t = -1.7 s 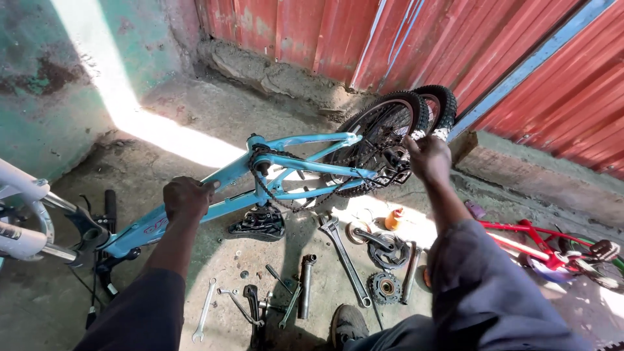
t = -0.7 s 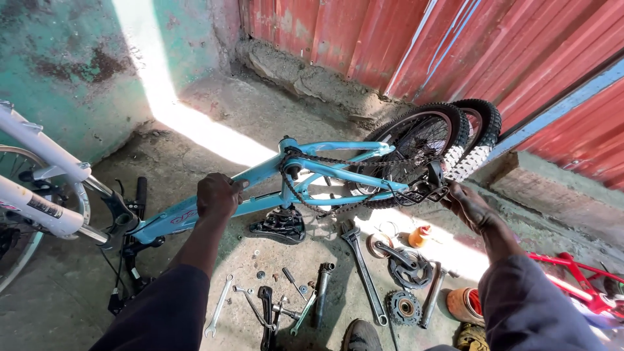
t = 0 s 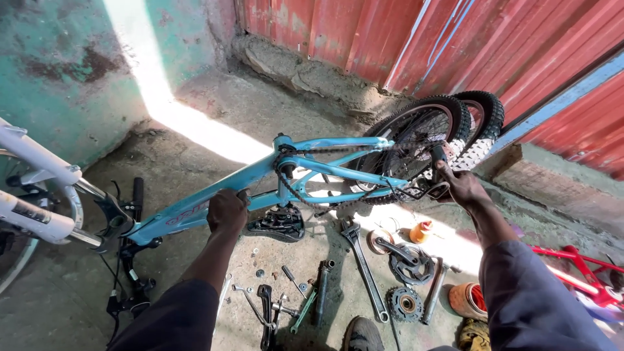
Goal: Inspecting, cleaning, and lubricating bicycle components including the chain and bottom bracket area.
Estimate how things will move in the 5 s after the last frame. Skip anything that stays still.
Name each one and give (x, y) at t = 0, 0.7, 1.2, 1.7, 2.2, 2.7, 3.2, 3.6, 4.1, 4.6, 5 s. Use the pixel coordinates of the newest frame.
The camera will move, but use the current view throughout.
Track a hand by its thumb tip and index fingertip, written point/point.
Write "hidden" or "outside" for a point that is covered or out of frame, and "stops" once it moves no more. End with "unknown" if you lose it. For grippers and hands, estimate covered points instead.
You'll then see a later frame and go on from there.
gear cable with black housing: hidden hidden hidden hidden (373, 196) (365, 198) (331, 202) (333, 208) (311, 194) (310, 192) (311, 189)
black rear derailleur: (437, 170) (439, 172) (436, 171) (435, 171) (430, 181) (428, 182) (431, 178) stops
left hand: (245, 198)/(226, 208) (214, 179)/(214, 170) (381, 200)/(385, 209) (395, 208)/(394, 210) (380, 197)/(397, 209) (372, 191)/(386, 209) (324, 191)/(340, 206) (329, 195)/(347, 210) (318, 180)/(330, 186) (310, 175)/(321, 183) (306, 176)/(318, 184)
right hand: (439, 166)/(443, 189) (441, 160)/(453, 182) (438, 157)/(451, 181) (435, 163)/(448, 184) (434, 178)/(440, 180) (433, 173)/(438, 183) (437, 171)/(438, 180) (442, 176)/(441, 182) (437, 177)/(439, 177) (441, 178)/(446, 182) (492, 161)/(457, 182)

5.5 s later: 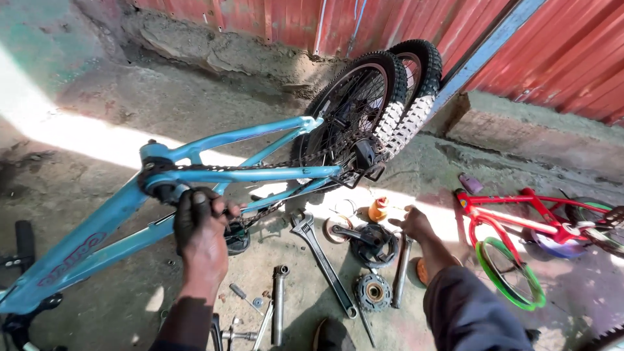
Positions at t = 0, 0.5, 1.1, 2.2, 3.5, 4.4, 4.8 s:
yellow oil bottle with red cap: (378, 209) (381, 201) (310, 255) (350, 215) (324, 192) (311, 180) (310, 182)
gear cable with black housing: (205, 203) (200, 186) (227, 186) (231, 188) (223, 197) (213, 192) (214, 191)
left hand: (198, 194)/(210, 199) (204, 190)/(217, 194) (293, 240)/(306, 234) (265, 183)/(271, 189) (263, 196)/(273, 206) (254, 193)/(269, 206) (255, 194)/(269, 206)
right hand: (389, 221)/(407, 211) (374, 207)/(384, 201) (312, 276)/(311, 244) (366, 240)/(376, 206) (352, 214)/(373, 176) (333, 193)/(351, 167) (327, 195)/(352, 170)

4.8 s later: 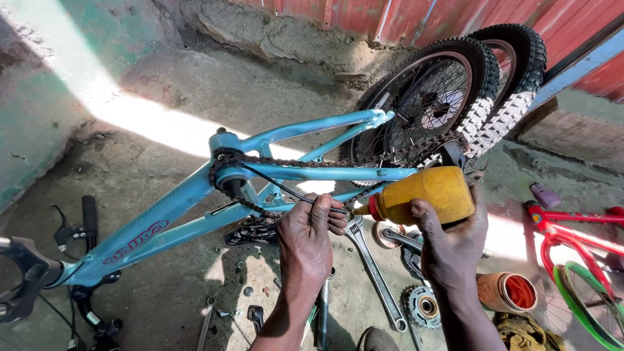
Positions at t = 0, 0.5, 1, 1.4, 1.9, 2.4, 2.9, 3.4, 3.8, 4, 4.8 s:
yellow oil bottle with red cap: (422, 197) (417, 201) (452, 204) (491, 225) (514, 233) (506, 227) (439, 217) (407, 202) (419, 204) (433, 209) (513, 214)
gear cable with black housing: (287, 190) (284, 191) (285, 191) (311, 193) (321, 192) (320, 198) (295, 202) (294, 204) (297, 205) (302, 205) (323, 190)
left hand: (328, 197)/(340, 211) (321, 197)/(337, 209) (326, 198)/(337, 211) (368, 207)/(374, 215) (370, 213)/(363, 194) (360, 215)/(362, 208) (293, 206)/(292, 206) (284, 205)/(285, 208) (286, 206)/(286, 209) (290, 207)/(293, 209) (417, 204)/(413, 208)
right hand: (413, 206)/(443, 179) (401, 208)/(440, 183) (430, 207)/(486, 189) (508, 235)/(525, 227) (535, 240)/(535, 231) (523, 236)/(522, 228) (455, 230)/(457, 221) (404, 212)/(432, 186) (411, 212)/(443, 194) (430, 217)/(457, 199) (515, 204)/(557, 218)

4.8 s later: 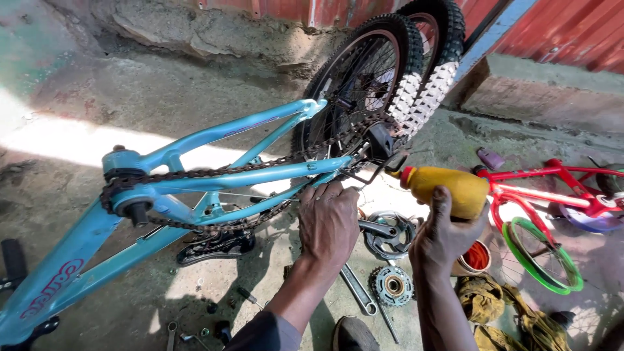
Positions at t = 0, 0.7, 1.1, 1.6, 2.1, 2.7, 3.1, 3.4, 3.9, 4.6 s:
yellow oil bottle with red cap: (445, 189) (460, 179) (437, 195) (430, 197) (417, 203) (444, 222) (440, 227) (416, 225) (391, 236) (334, 251)
gear cable with black housing: (255, 197) (273, 196) (262, 206) (257, 208) (248, 208) (263, 203) (264, 202) (265, 205) (240, 200) (230, 202)
left hand: (355, 194)/(353, 199) (353, 197)/(356, 194) (338, 205)/(339, 200) (338, 205)/(337, 205) (328, 207)/(326, 202) (348, 202)/(349, 205) (352, 182)/(351, 198) (362, 198)/(362, 202) (308, 209)/(304, 204) (299, 218)/(303, 185)
right hand: (443, 181)/(484, 187) (467, 171)/(476, 175) (446, 193)/(453, 195) (421, 193)/(457, 190) (402, 204)/(450, 200) (447, 227)/(464, 222) (457, 229)/(450, 227) (434, 228)/(418, 222) (411, 234)/(397, 228) (348, 257)/(336, 251)

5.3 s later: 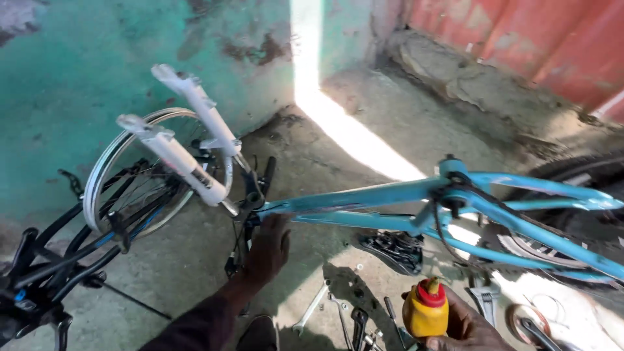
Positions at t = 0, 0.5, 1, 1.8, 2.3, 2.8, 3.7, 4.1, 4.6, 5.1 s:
yellow oil bottle with red cap: (426, 310) (392, 321) (368, 329) (371, 330) (398, 320) outside (382, 329) (384, 331) (385, 331) (386, 321)
gear cable with black housing: (327, 208) (305, 213) (289, 214) (289, 219) (295, 213) (362, 115) (353, 126) (349, 119) (364, 108) (341, 155)
left hand: (287, 236)/(293, 218) (274, 217)/(275, 215) (226, 232)/(219, 220) (208, 220)/(211, 216) (264, 253)/(265, 254) (288, 180)/(293, 187) (282, 172)/(281, 182) (279, 156)/(275, 166) (291, 154)/(283, 165) (264, 179)/(257, 176)

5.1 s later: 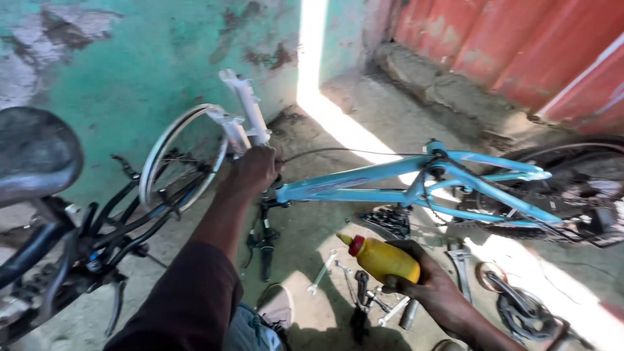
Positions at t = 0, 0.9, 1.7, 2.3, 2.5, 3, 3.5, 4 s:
yellow oil bottle with red cap: (385, 259) (426, 211) (354, 172) (365, 115) (302, 112) (281, 139) (288, 146) (288, 148)
gear cable with black housing: (343, 149) (374, 134) (340, 139) (328, 186) (326, 197) (344, 206) (345, 208) (351, 211)
left hand: (282, 167)/(276, 165) (332, 186)/(333, 182) (305, 155)/(302, 148) (282, 194)/(282, 184) (269, 203)/(270, 188) (290, 191)/(292, 180) (294, 190)/(297, 181) (296, 189)/(298, 181)
right hand: (389, 284)/(387, 247) (439, 208)/(432, 203) (350, 170)/(355, 174) (358, 103)/(365, 106) (291, 103)/(303, 109) (263, 141)/(288, 131) (273, 151)/(298, 134) (271, 154)/(295, 135)

